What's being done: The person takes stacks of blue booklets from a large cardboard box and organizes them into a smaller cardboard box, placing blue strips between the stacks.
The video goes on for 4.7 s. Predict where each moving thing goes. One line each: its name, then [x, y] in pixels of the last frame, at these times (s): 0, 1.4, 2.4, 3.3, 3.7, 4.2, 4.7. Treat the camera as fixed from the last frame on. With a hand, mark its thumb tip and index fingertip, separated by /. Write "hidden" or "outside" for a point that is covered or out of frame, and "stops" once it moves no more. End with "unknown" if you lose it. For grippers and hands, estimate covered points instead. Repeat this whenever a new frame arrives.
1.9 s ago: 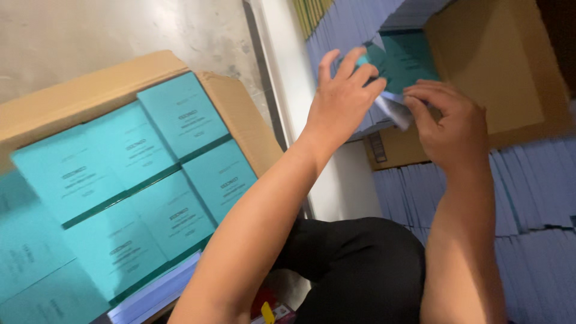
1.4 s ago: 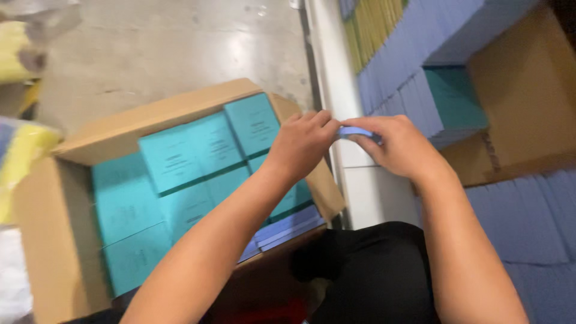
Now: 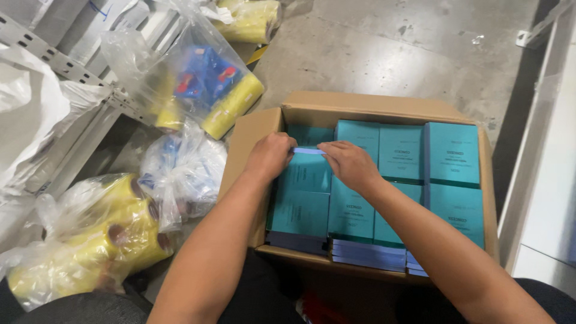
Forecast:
teal booklet with blue edges: [308, 151] [306, 139] [320, 135] stops
left hand: [289, 152]/[293, 149] [289, 152]/[289, 152] [374, 192]/[382, 179] [566, 275]/outside outside outside outside
right hand: [324, 155]/[320, 147] [309, 174]/[320, 159] [400, 185]/[404, 164] outside outside outside outside

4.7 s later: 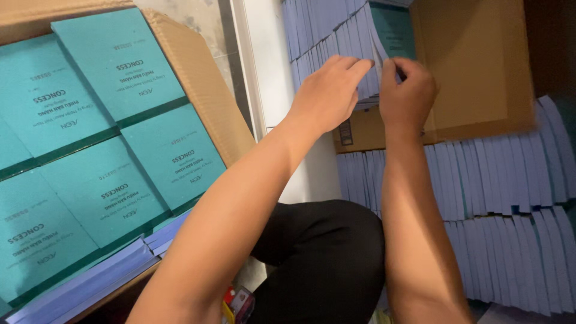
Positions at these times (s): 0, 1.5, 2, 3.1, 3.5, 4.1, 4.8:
teal booklet with blue edges: [382, 50] [42, 189] outside outside outside outside outside
left hand: [352, 91]/[368, 62] outside outside outside outside outside outside
right hand: [388, 61]/[391, 61] outside outside outside outside outside outside

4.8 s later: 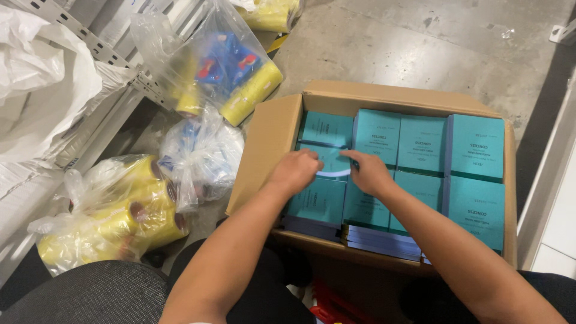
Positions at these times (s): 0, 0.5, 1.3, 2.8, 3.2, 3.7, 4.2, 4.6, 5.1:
teal booklet with blue edges: [329, 165] [327, 163] [332, 157] [328, 148] stops
left hand: [309, 171]/[315, 171] [316, 175]/[316, 175] [322, 181]/[323, 165] outside outside outside outside outside outside
right hand: [351, 166]/[342, 152] [351, 179]/[341, 164] [345, 185]/[344, 171] outside outside outside outside outside outside

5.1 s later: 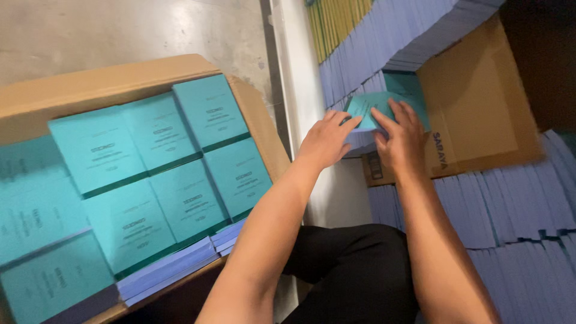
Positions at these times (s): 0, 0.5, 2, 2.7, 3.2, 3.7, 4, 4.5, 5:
teal booklet with blue edges: [373, 113] [270, 140] [19, 283] [45, 295] [80, 267] [81, 260] [74, 262] [76, 262] [73, 256]
left hand: [344, 146]/[358, 118] [237, 155]/[241, 148] outside outside outside/[22, 312] [37, 317]/[41, 261] outside/[66, 253] [76, 308]/[82, 250] [157, 236]/[166, 206]
right hand: [376, 134]/[373, 109] [276, 152]/[271, 135] outside outside outside/[67, 305] [88, 321]/[85, 302] outside/[91, 301] [96, 320]/[87, 302] [187, 253]/[168, 221]

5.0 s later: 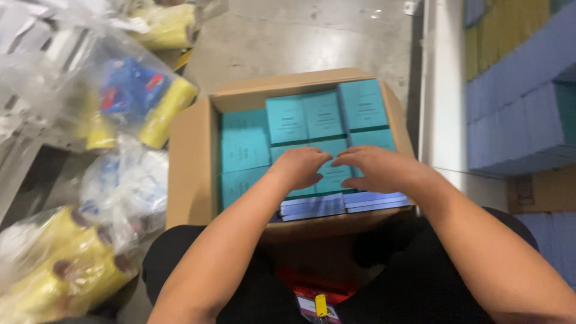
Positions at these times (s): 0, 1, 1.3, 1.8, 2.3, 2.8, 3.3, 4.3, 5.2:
teal booklet with blue edges: [567, 112] [567, 112] [573, 98] [554, 104] [527, 114] [427, 130] [276, 172] [258, 225] [257, 216]
left hand: [317, 177]/[327, 160] [542, 136]/[565, 103] [530, 132]/[562, 99] [528, 125]/[557, 98] [513, 110]/[520, 110] [410, 124]/[406, 121] [247, 177]/[250, 169] [219, 232]/[223, 229] [232, 198]/[234, 184]
right hand: [344, 186]/[334, 164] [570, 124]/outside [555, 119]/outside [572, 111]/[574, 110] [541, 118]/[547, 114] [433, 129]/[426, 116] [292, 176]/[287, 165] [263, 227]/[256, 220] [275, 217]/[257, 201]

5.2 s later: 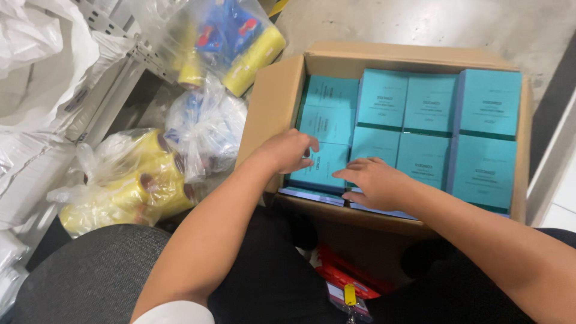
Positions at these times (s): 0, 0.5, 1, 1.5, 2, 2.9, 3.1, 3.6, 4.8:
left hand: [309, 165]/[314, 151] [376, 151]/[382, 143] [484, 163]/[491, 156] outside outside outside outside outside outside/[574, 135]
right hand: [348, 199]/[333, 176] [400, 162]/[391, 139] [523, 184]/[510, 155] outside outside outside outside outside outside

